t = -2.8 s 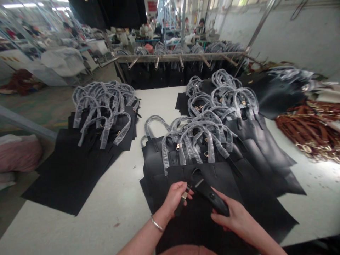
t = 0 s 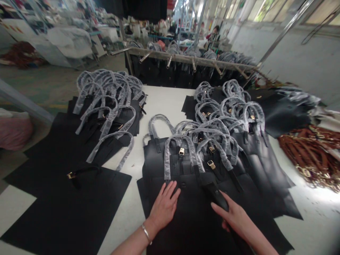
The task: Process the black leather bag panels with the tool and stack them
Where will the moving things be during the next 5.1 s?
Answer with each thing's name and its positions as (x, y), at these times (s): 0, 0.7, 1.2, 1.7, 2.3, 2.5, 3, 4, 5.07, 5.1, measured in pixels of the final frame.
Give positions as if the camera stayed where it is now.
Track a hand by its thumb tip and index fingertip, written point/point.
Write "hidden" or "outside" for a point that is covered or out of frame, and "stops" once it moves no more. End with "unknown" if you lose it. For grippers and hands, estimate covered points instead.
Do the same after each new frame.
black electric trimmer: (217, 196) (215, 199) (215, 199) (223, 204) (222, 198) (219, 199) (236, 211) (227, 218) (224, 216) (224, 216)
black leather panel with handle and buckle: (186, 217) (186, 217) (188, 225) (189, 225) (189, 223) (188, 223) (190, 225) stops
left hand: (173, 200)/(182, 190) (195, 186)/(194, 175) (201, 183)/(195, 186) (201, 181)/(195, 185) (201, 183)/(199, 185) (203, 192)/(202, 187) (201, 187)/(200, 178) (204, 186)/(200, 181) (199, 187)/(202, 189) (199, 186)/(202, 189)
right hand: (213, 199)/(216, 190) (211, 206)/(215, 192) (213, 208)/(215, 193) (216, 208)/(218, 193) (216, 205)/(219, 192) (218, 207)/(221, 194) (231, 220)/(236, 202) (225, 229)/(227, 206) (222, 227)/(225, 205) (222, 227)/(225, 205)

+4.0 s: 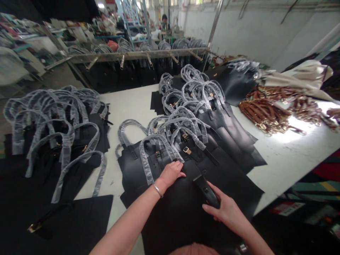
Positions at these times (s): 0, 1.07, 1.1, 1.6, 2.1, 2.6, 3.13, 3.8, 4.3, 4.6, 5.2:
black electric trimmer: (207, 193) (205, 192) (205, 192) (200, 188) (194, 183) (200, 172) (204, 164) (185, 188) (163, 185) (162, 191) (158, 184)
black leather panel with handle and buckle: (178, 217) (178, 217) (178, 217) (176, 215) (172, 213) (174, 210) (175, 208) (174, 216) (174, 216) (174, 216) (173, 213)
left hand: (186, 173)/(182, 170) (181, 176)/(185, 176) (181, 175)/(185, 176) (174, 170)/(172, 164) (175, 170)/(174, 167) (177, 173)/(177, 170) (178, 173)/(177, 170) (161, 205)/(166, 196) (162, 213)/(166, 201) (149, 185)/(145, 181) (148, 176)/(151, 182)
right hand: (206, 204)/(207, 182) (204, 203)/(205, 183) (204, 203)/(205, 182) (198, 198)/(200, 179) (190, 187)/(192, 174) (194, 174)/(196, 169) (198, 168)/(202, 160) (184, 196)/(184, 180) (159, 194)/(163, 178) (159, 202)/(161, 185) (154, 195)/(158, 180)

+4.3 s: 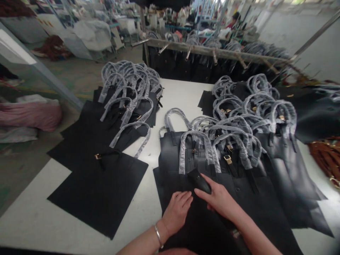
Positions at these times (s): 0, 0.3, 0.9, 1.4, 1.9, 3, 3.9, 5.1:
black electric trimmer: (200, 183) (191, 187) (191, 177) (187, 179) (170, 182) (214, 191) (235, 196) (242, 191)
black leather panel with handle and buckle: (200, 216) (200, 216) (197, 212) (196, 211) (195, 210) (195, 204) (198, 208) (200, 211)
left hand: (185, 205)/(193, 197) (181, 174)/(178, 169) (182, 166)/(182, 172) (175, 181)/(173, 173) (173, 185)/(175, 176) (196, 155)/(199, 157) (201, 185)/(201, 187) (209, 189)/(209, 190)
right hand: (196, 189)/(199, 176) (193, 195)/(194, 181) (192, 187)/(193, 175) (190, 187)/(193, 173) (176, 189)/(178, 173) (210, 203)/(214, 184) (219, 214)/(215, 189) (222, 195)/(231, 181)

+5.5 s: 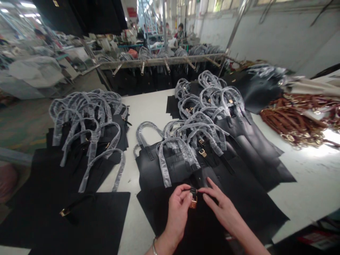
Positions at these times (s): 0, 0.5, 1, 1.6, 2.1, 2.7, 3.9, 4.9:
black electric trimmer: (204, 181) (204, 181) (204, 181) (204, 181) (204, 181) (212, 203) (236, 183) (271, 240)
left hand: (192, 192)/(190, 188) (197, 197)/(198, 200) (196, 192)/(195, 199) (191, 188)/(191, 193) (192, 195)/(199, 202) (197, 198)/(195, 197) (179, 194)/(181, 187) (169, 191)/(167, 184)
right hand: (204, 196)/(199, 191) (200, 202)/(199, 204) (200, 202)/(198, 205) (199, 201)/(198, 203) (199, 203)/(196, 205) (218, 217)/(215, 192) (234, 194)/(235, 179) (267, 250)/(264, 235)

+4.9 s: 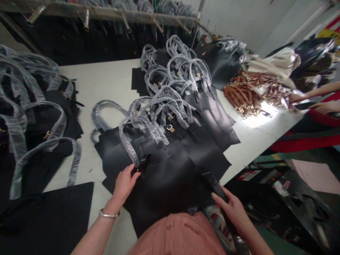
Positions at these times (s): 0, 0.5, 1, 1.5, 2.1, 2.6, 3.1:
black electric trimmer: (215, 188) (222, 198) (209, 182) (187, 178) (165, 172) (154, 166) (136, 171)
black leather panel with handle and buckle: (162, 186) (163, 186) (84, 214) (149, 194) (144, 194) stops
left hand: (139, 171)/(137, 165) (139, 171)/(136, 168) (80, 164)/(90, 142) (155, 178)/(158, 171) (153, 184)/(155, 175) (154, 184)/(155, 176) (156, 186)/(158, 180)
right hand: (215, 194)/(216, 184) (221, 204)/(221, 189) (208, 193)/(209, 175) (189, 186)/(188, 170) (165, 174)/(167, 165) (154, 170)/(156, 159) (139, 175)/(141, 162)

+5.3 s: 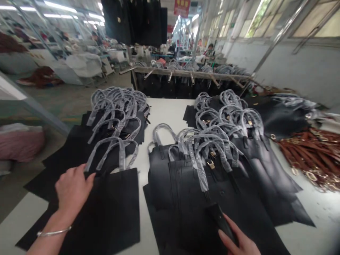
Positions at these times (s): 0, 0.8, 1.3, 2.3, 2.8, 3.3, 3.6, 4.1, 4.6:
black electric trimmer: (223, 224) (221, 208) (216, 199) (223, 208) (198, 196) (196, 191) (212, 211) (205, 211) (205, 211)
black leather panel with handle and buckle: (101, 215) (120, 188) stops
left hand: (99, 170)/(93, 166) (201, 183)/(202, 184) (202, 180)/(203, 182) (205, 215)/(211, 213) (209, 245)/(212, 239) (208, 245)/(215, 241) (189, 196)/(192, 194) (192, 196)/(190, 194) (193, 192)/(191, 191)
right hand: (222, 227)/(222, 215) (220, 212)/(221, 201) (214, 198)/(213, 191) (225, 211)/(224, 201) (197, 199)/(196, 191) (197, 194)/(197, 184) (213, 217)/(211, 203) (206, 217)/(205, 204) (206, 217)/(205, 204)

